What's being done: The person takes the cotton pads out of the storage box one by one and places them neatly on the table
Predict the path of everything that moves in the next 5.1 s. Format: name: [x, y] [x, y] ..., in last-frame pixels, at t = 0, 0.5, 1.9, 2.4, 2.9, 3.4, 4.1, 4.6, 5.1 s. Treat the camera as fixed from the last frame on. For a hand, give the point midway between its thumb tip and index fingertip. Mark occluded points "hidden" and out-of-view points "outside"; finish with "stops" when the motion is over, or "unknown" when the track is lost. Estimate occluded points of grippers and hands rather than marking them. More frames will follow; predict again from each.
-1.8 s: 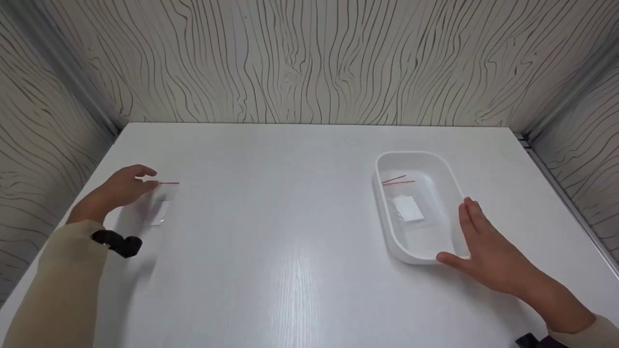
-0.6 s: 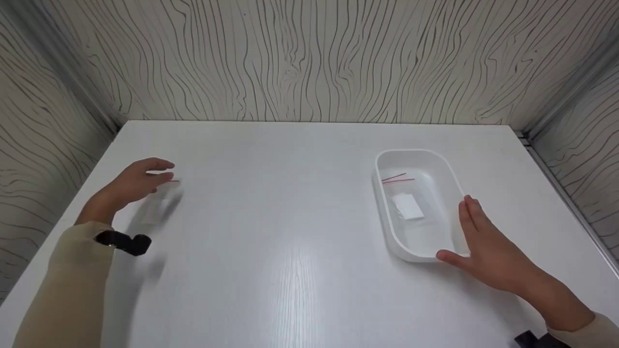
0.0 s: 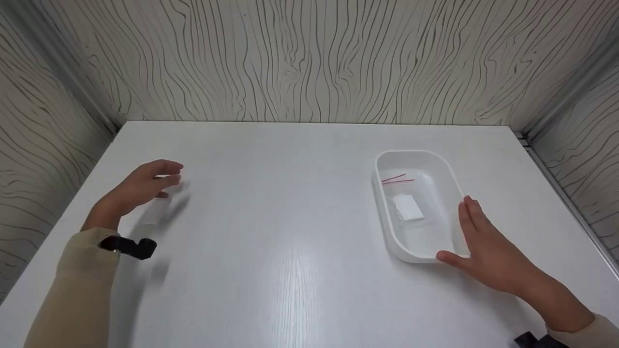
left hand: [191, 182] [194, 184] [219, 179] [228, 179] [239, 177] [247, 177] [265, 174] [278, 173] [291, 173]

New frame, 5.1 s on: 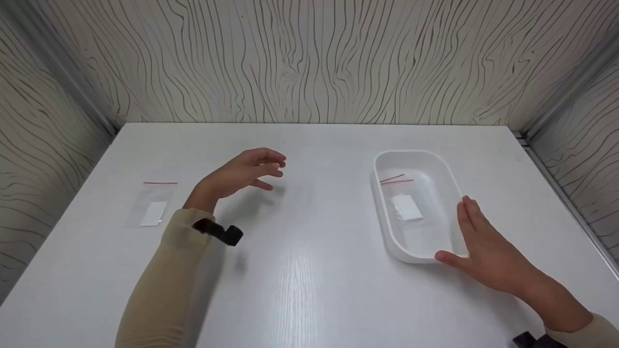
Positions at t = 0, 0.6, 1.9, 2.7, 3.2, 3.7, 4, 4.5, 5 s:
left hand: [290, 174] [303, 172] [325, 173] [346, 174] [361, 173] [376, 174] [387, 173] [401, 170] unknown

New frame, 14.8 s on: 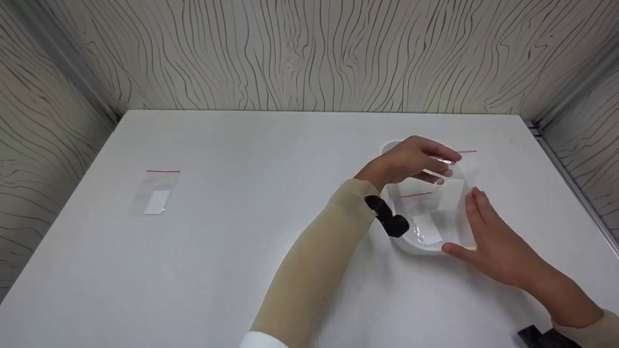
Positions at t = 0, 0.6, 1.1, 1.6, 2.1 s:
cotton pad in clear zip bag: [452, 182] [448, 178] [439, 174] [426, 174] hidden
left hand: [461, 176] [457, 170] [446, 166] [435, 165] unknown

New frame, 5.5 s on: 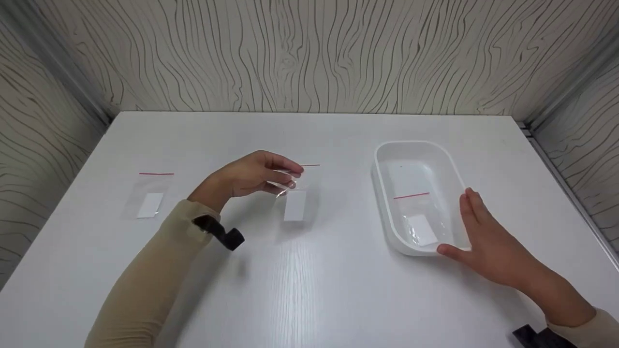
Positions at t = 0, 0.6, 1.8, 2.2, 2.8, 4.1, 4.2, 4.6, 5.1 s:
cotton pad in clear zip bag: [295, 194] [269, 197] [222, 202] [218, 200] [211, 198] [209, 187] stops
left hand: [304, 186] [278, 190] [233, 190] [227, 186] [221, 186] [216, 173] stops

